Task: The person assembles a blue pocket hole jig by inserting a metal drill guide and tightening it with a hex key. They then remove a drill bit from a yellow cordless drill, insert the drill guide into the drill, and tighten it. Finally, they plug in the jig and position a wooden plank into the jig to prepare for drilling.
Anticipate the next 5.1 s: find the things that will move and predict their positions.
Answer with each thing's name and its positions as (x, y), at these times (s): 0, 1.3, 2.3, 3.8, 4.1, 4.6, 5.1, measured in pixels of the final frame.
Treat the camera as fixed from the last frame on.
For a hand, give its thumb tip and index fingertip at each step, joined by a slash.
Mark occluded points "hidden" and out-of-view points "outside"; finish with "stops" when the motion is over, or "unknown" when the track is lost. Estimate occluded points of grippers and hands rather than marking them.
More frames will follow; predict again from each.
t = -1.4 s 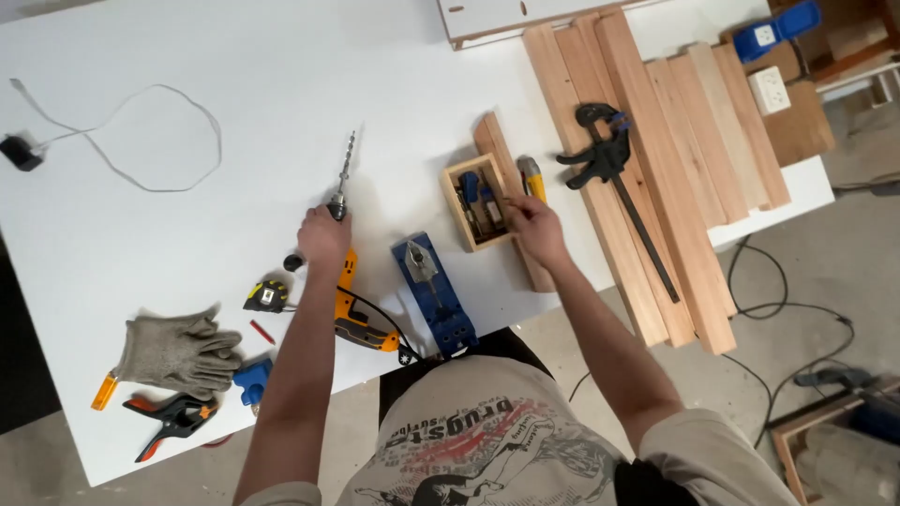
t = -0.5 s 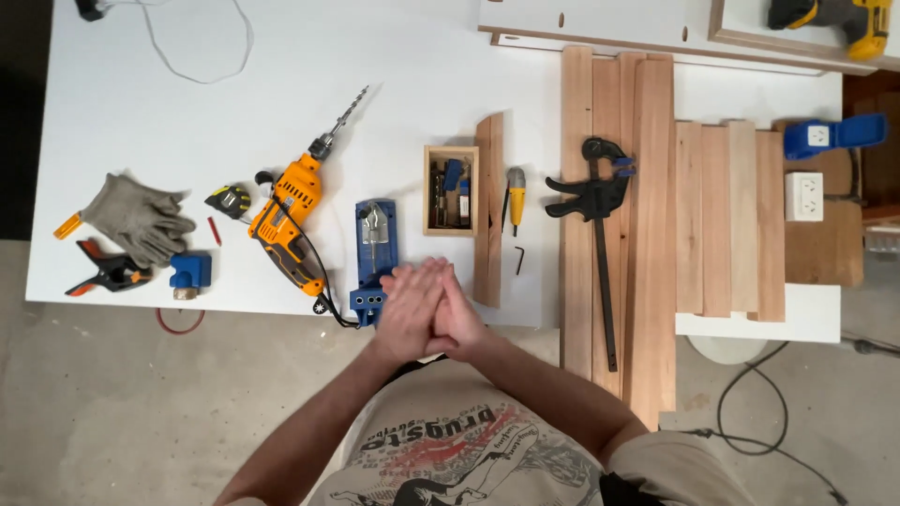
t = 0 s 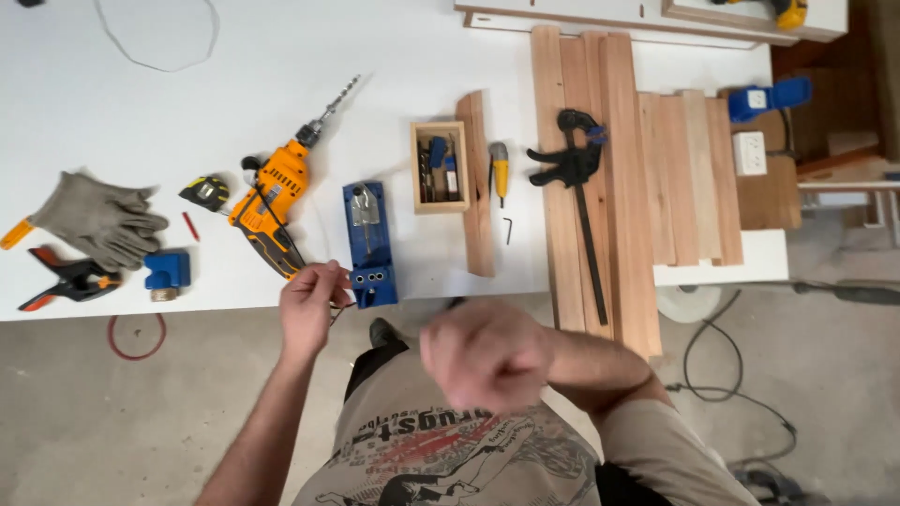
blue pocket hole jig: (370, 243) (370, 243) (390, 240) (391, 238) (391, 239) (391, 250) (352, 271)
yellow corded drill: (273, 194) (246, 185) (245, 207) stops
left hand: (333, 264)/(344, 278) (281, 256)/(260, 248) (404, 288)/(397, 264) (412, 286)/(409, 256) (412, 287)/(408, 256) (380, 267)/(374, 263) (368, 279)/(381, 269)
right hand: (464, 404)/(459, 404) (419, 314)/(425, 317) (408, 284)/(417, 280) (420, 285)/(428, 277) (426, 281)/(431, 277) (411, 273)/(439, 252) (423, 297)/(409, 258)

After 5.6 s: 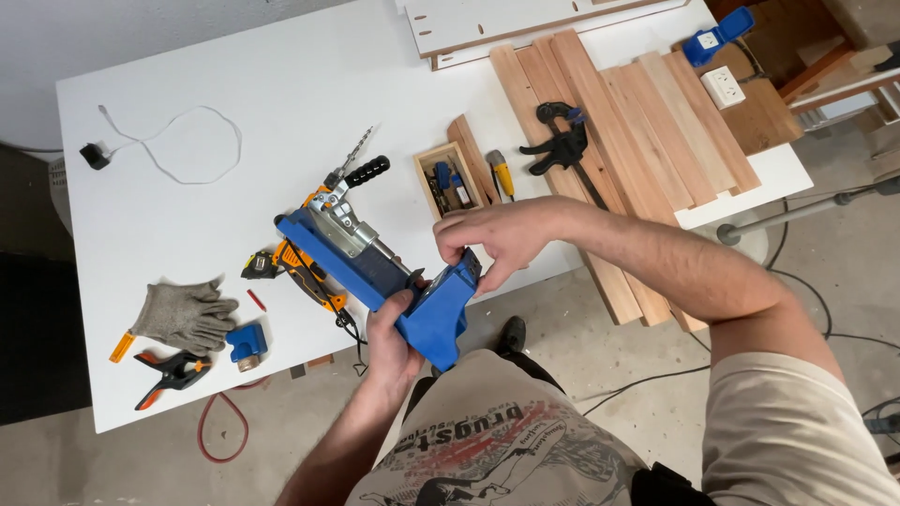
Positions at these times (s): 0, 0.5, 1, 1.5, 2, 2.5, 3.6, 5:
blue pocket hole jig: (380, 275) (378, 278) (340, 291) (325, 334) (339, 311) (360, 301) (371, 295) (369, 294)
left hand: (413, 293)/(405, 272) (407, 290)/(402, 275) (378, 297)/(352, 267) (366, 343)/(335, 297) (379, 311)/(360, 281) (388, 293)/(376, 274) (403, 284)/(399, 273) (404, 286)/(394, 271)
right hand: (475, 296)/(462, 262) (468, 295)/(450, 251) (477, 234)/(459, 236) (455, 334)/(474, 217) (454, 262)/(445, 248) (463, 237)/(458, 266) (467, 223)/(470, 273) (467, 232)/(463, 262)

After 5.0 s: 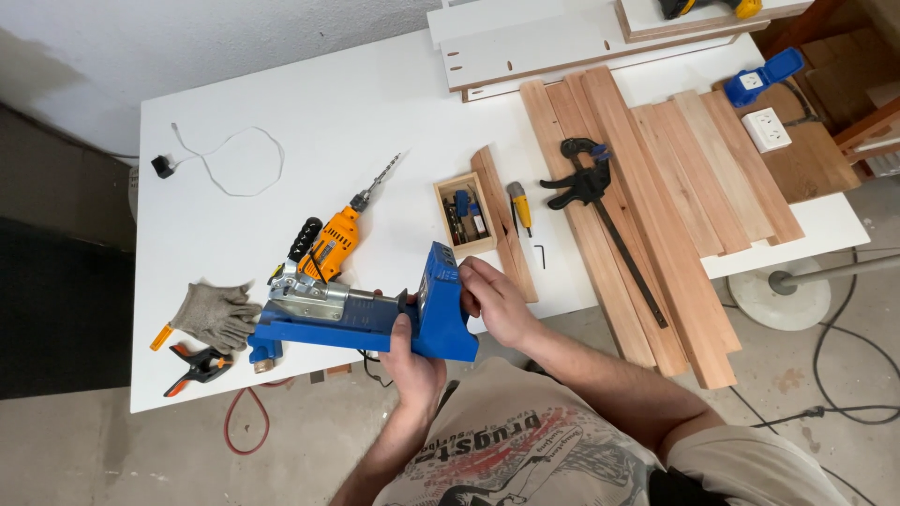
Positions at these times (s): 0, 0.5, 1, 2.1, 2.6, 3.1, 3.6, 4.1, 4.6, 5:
blue pocket hole jig: (368, 316) (374, 319) (377, 318) (428, 293) (413, 291) (405, 279) stops
left hand: (399, 312)/(392, 296) (412, 318)/(401, 304) (413, 318)/(397, 300) (412, 337)/(409, 332) (409, 340)/(404, 331) (371, 304)/(370, 300) (353, 263)/(350, 261) (295, 247)/(295, 247) (297, 253)/(296, 257) (314, 236)/(310, 236)
right hand: (463, 266)/(459, 294) (469, 264)/(469, 292) (478, 263)/(479, 296) (442, 323)/(439, 301) (428, 322)/(426, 300) (502, 273)/(503, 267) (546, 244)/(553, 244) (545, 225)/(550, 224) (469, 230)/(466, 221) (461, 215)/(459, 211)

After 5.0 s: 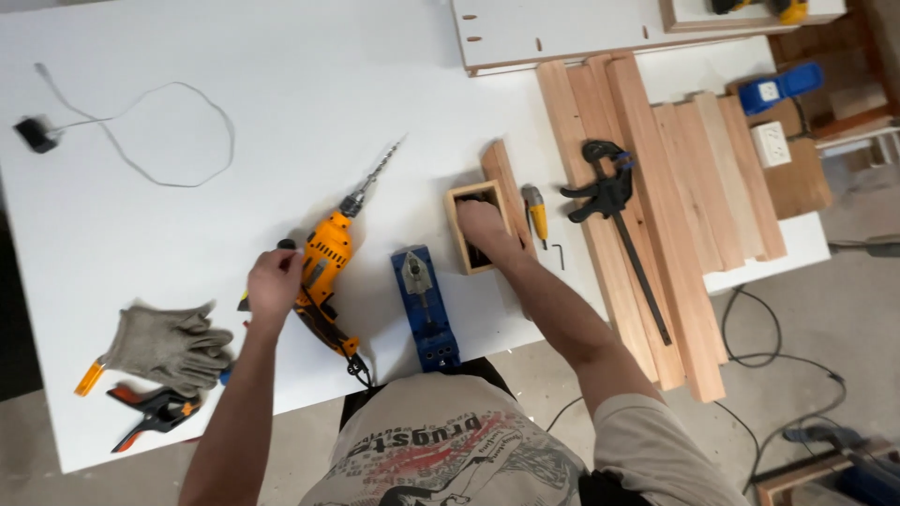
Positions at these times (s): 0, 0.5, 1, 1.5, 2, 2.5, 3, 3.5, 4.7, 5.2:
metal drill bit with collar: (384, 163) (384, 165) (357, 162) (360, 160) (359, 160) (352, 158) (346, 154) (349, 158) (351, 161) (372, 161)
black drill chuck key: hidden hidden (344, 219) (352, 209) (346, 211) (345, 208) (345, 206) (344, 203) (378, 188) (388, 200)
left hand: (302, 255)/(294, 254) (359, 242)/(330, 217) (343, 243)/(317, 228) (344, 242)/(318, 227) (345, 249)/(316, 226) (333, 250)/(314, 229) (339, 250)/(313, 230) (344, 252)/(312, 229) (344, 251)/(312, 230) (342, 247)/(312, 223)
right hand: (467, 220)/(463, 213) (474, 201)/(475, 203) (345, 206)/(351, 203) (356, 202)/(355, 203) (353, 199)/(354, 200) (351, 190)/(349, 207) (329, 185)/(337, 204) (352, 184)/(355, 206) (376, 187)/(380, 175) (356, 159)/(368, 151)

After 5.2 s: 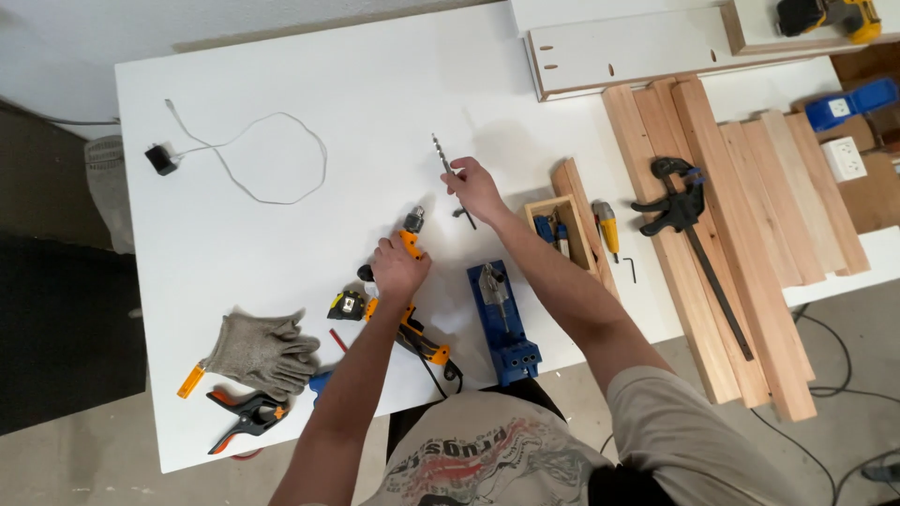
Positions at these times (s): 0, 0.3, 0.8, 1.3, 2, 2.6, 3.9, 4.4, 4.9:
metal drill bit with collar: (451, 179) (488, 270) (490, 290) (536, 342) (568, 334) (564, 342) (548, 305) stops
small black hex key: (631, 268) (631, 268) (632, 266) (633, 264) (611, 361) (592, 349) (575, 319) (560, 312) (564, 317)
left hand: (424, 258)/(396, 236) (476, 279)/(463, 240) (490, 304)/(498, 292) (536, 340)/(530, 319) (564, 351)/(563, 318) (559, 351)/(565, 335) (537, 307)/(553, 315) (540, 314)/(564, 299) (536, 314)/(563, 298)
right hand: (445, 175)/(453, 168) (495, 267)/(492, 262) (630, 260)/(634, 255) (635, 269)/(637, 261) (617, 354)/(608, 347) (593, 344)/(588, 339) (579, 313)/(587, 336) (564, 313)/(561, 337) (569, 315)/(568, 340)

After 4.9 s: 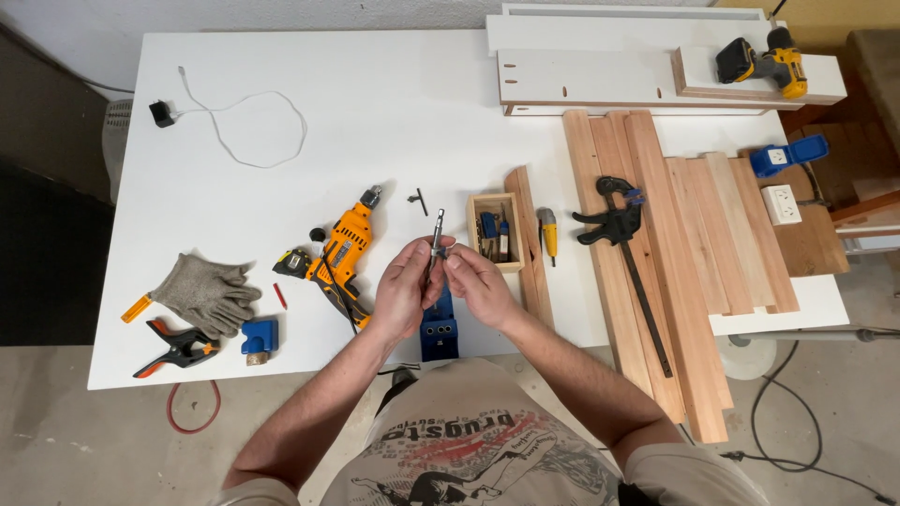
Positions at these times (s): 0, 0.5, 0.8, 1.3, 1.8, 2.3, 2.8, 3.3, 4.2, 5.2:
metal drill bit with collar: (435, 247) (443, 249) (457, 274) (451, 275) (451, 292) (404, 287) (389, 297) (401, 276) (412, 254) (414, 262)
small black hex key: (446, 253) (450, 260) hidden hidden hidden (491, 301) stops
left hand: (421, 246)/(451, 240) (430, 250)/(454, 246) (452, 279)/(460, 263) (448, 284)/(456, 271) (450, 297)/(453, 286) (397, 282)/(413, 283) (388, 289)/(399, 282) (401, 266)/(411, 262) (415, 272)/(411, 268) (417, 271)/(409, 268)
right hand: (453, 254)/(450, 278) (449, 263)/(456, 284) (453, 296)/(474, 312) (445, 293)/(469, 308) (451, 310)/(464, 330) (491, 304)/(491, 299) (440, 271)/(440, 273) (397, 251)/(397, 235) (406, 230)/(407, 223) (407, 246)/(407, 230)

